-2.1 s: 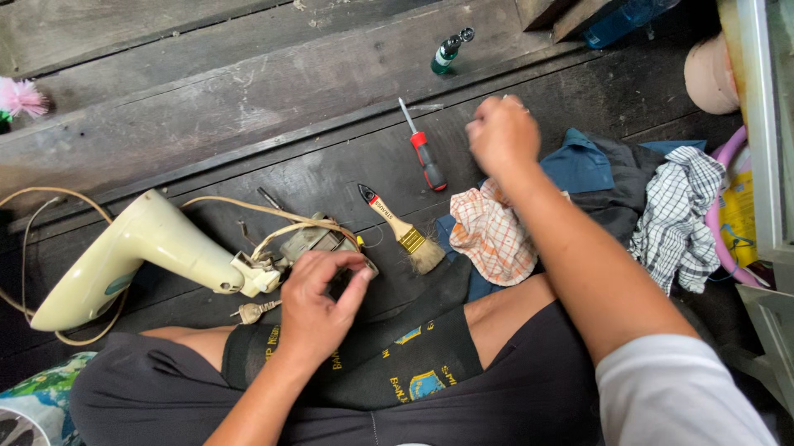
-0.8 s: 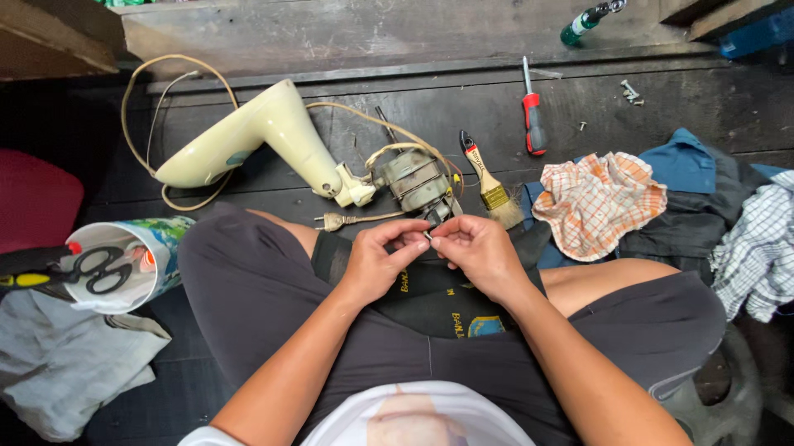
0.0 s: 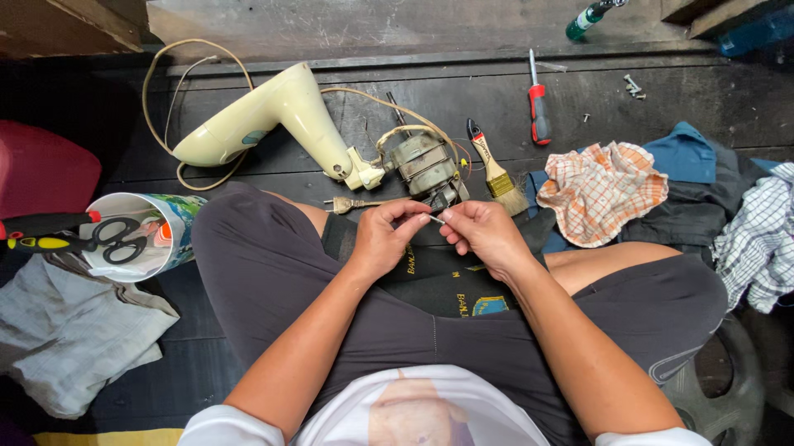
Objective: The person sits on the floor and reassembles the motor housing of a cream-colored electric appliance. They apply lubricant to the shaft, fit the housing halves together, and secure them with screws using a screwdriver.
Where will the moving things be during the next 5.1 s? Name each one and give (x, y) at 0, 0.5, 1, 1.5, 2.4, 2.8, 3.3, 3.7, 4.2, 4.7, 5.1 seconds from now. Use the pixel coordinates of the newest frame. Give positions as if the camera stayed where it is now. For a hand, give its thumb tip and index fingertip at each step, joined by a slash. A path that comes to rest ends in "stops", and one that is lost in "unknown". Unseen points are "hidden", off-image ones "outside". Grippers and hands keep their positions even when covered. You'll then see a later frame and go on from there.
long thin metal screw: (435, 219) (438, 217) (435, 211) (433, 212) (431, 213) (431, 213) (430, 214) (430, 213) (433, 198) (455, 168) (456, 166)
left hand: (426, 219)/(426, 210) (427, 217)/(423, 213) (423, 213)/(421, 206) (423, 211)/(420, 206) (422, 210)/(421, 206) (422, 210)/(421, 206) (421, 209)/(419, 207) (421, 209)/(420, 207) (413, 194)/(413, 195) (420, 168)/(419, 154) (433, 154)/(433, 147)
right hand: (448, 211)/(443, 224) (446, 209)/(438, 215) (445, 204)/(438, 222) (441, 209)/(439, 222) (441, 211)/(437, 219) (439, 213)/(435, 222) (436, 218)/(435, 214) (439, 215)/(434, 214) (440, 207)/(442, 204) (458, 178)/(465, 174) (456, 178)/(462, 171)

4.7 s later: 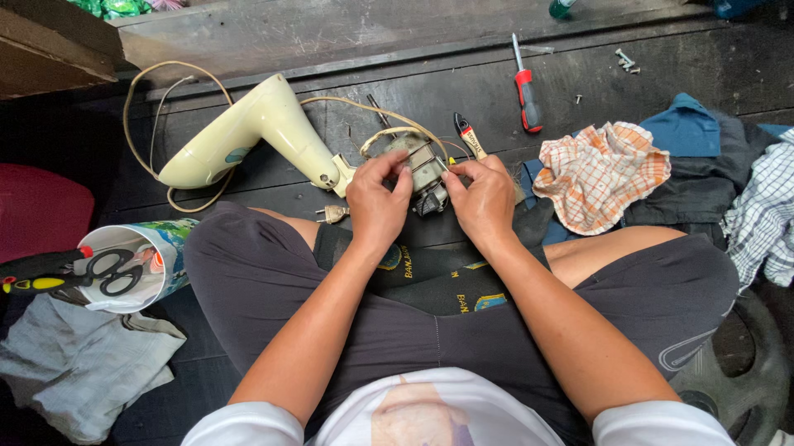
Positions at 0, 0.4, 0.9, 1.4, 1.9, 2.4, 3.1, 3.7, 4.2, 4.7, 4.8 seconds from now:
left hand: (404, 169)/(401, 154) (415, 153)/(415, 145) (419, 148)/(418, 142) (415, 146)/(415, 143) (423, 140)/(419, 134) (424, 139)/(425, 129) (402, 147)/(424, 123) (407, 147)/(424, 124) (403, 158)/(417, 129) (413, 150)/(417, 126) (415, 146)/(416, 123)
right hand: (445, 174)/(451, 169) (443, 174)/(449, 167) (440, 170)/(449, 167) (441, 169)/(446, 164) (443, 171)/(446, 164) (443, 171)/(446, 164) (444, 170)/(447, 164) (445, 166)/(446, 158) stops

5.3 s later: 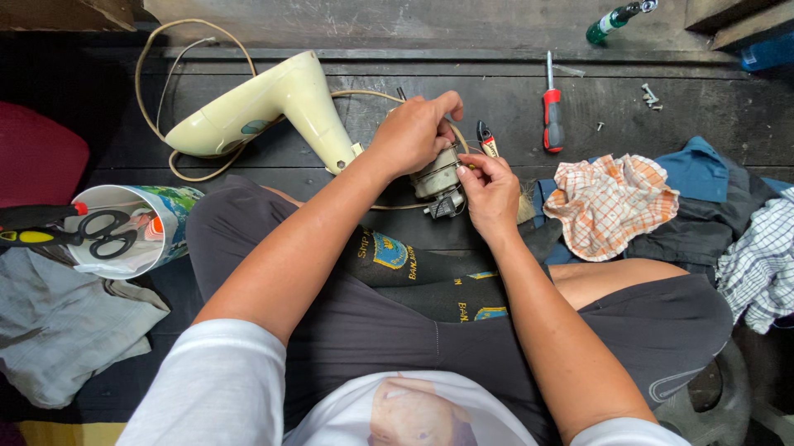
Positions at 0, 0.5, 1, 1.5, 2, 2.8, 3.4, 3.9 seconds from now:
red and gray screwdriver: (552, 102) (552, 102) (552, 102) (552, 102) (555, 94) (487, 214) stops
left hand: (447, 140)/(453, 116) (440, 135)/(445, 111) (422, 151)/(434, 125) (441, 175)/(443, 131) (453, 189)/(447, 131) (454, 190)/(447, 138) stops
right hand: (459, 170)/(461, 157) (460, 169)/(463, 158) (457, 171)/(464, 161) (479, 163)/(498, 158) (544, 131)/(570, 117) (497, 253)/(506, 231) stops

